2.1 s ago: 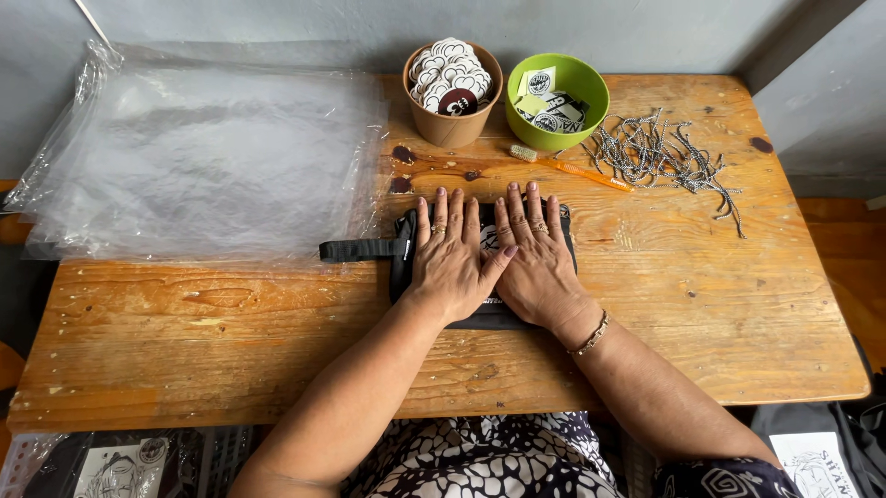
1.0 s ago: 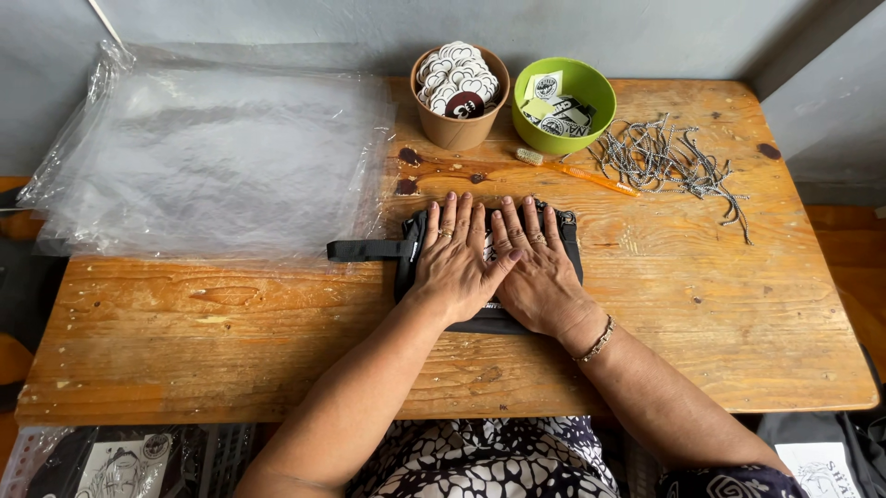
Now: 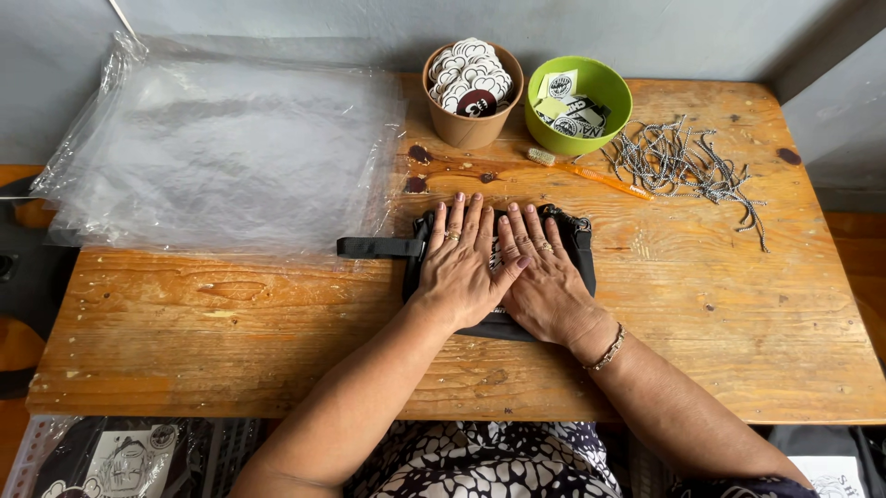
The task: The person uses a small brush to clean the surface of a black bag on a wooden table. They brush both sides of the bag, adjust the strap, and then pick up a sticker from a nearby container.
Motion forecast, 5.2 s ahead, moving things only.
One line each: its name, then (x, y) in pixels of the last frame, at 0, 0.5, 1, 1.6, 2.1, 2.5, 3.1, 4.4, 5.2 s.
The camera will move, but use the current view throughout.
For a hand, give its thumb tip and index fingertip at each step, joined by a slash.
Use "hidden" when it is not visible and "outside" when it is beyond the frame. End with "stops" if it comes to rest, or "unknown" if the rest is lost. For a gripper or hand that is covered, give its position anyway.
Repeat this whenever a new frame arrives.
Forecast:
left hand: (528, 259)/(488, 211) (492, 233)/(484, 190) (509, 242)/(482, 201) (513, 268)/(484, 210) (524, 253)/(503, 206) (506, 268)/(491, 213) (495, 263)/(471, 213) (468, 99)/(461, 88) (479, 54)/(469, 58)
right hand: (504, 288)/(501, 224) (483, 285)/(484, 234) (502, 266)/(512, 224) (548, 242)/(546, 211) (546, 238)/(544, 198) (511, 263)/(518, 208) (524, 247)/(521, 212) (487, 94)/(494, 81) (500, 62)/(499, 32)

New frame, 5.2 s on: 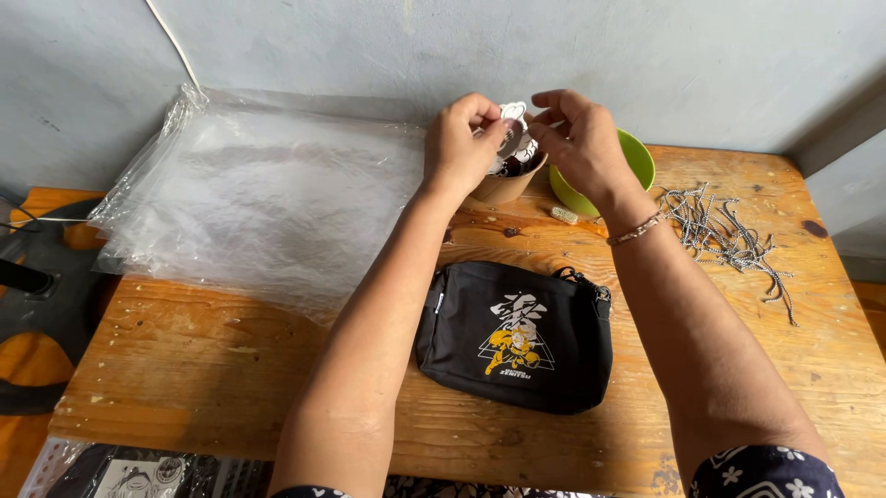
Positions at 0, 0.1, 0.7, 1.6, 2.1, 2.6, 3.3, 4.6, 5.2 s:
skull-and-crossbones paper tag: (512, 134) (513, 136) (518, 250) (508, 326) (512, 324) (515, 324) (517, 351) (503, 347) (516, 306)
black-and-white string: hidden hidden hidden hidden hidden (708, 246) (599, 257) (609, 281) (596, 255)
left hand: (511, 122)/(501, 125) (506, 123)/(495, 119) (503, 245)/(496, 221) (521, 307)/(518, 288) (515, 303)/(517, 291) (519, 297)/(517, 293) (545, 323)/(547, 314) (531, 316)/(529, 318) (510, 276)/(515, 270)
right hand: (531, 130)/(531, 104) (536, 133)/(536, 115) (548, 264)/(546, 258) (520, 301)/(516, 297) (673, 245)/(679, 237) (662, 225)/(680, 234) (532, 301)/(544, 304) (540, 318)/(523, 305) (540, 304)/(540, 296)

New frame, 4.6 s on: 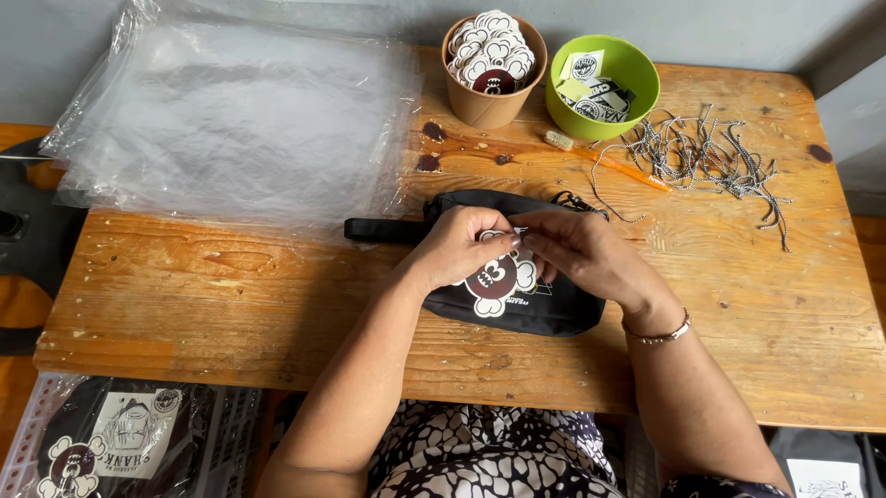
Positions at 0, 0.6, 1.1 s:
skull-and-crossbones paper tag: (491, 274) (506, 230) (530, 206)
black-and-white string: (604, 203) (592, 175) (592, 175)
left hand: (521, 241)/(519, 244) (500, 198)/(505, 191) (523, 217)/(530, 198)
right hand: (531, 243)/(513, 231) (530, 229)/(531, 221) (536, 218)/(539, 211)

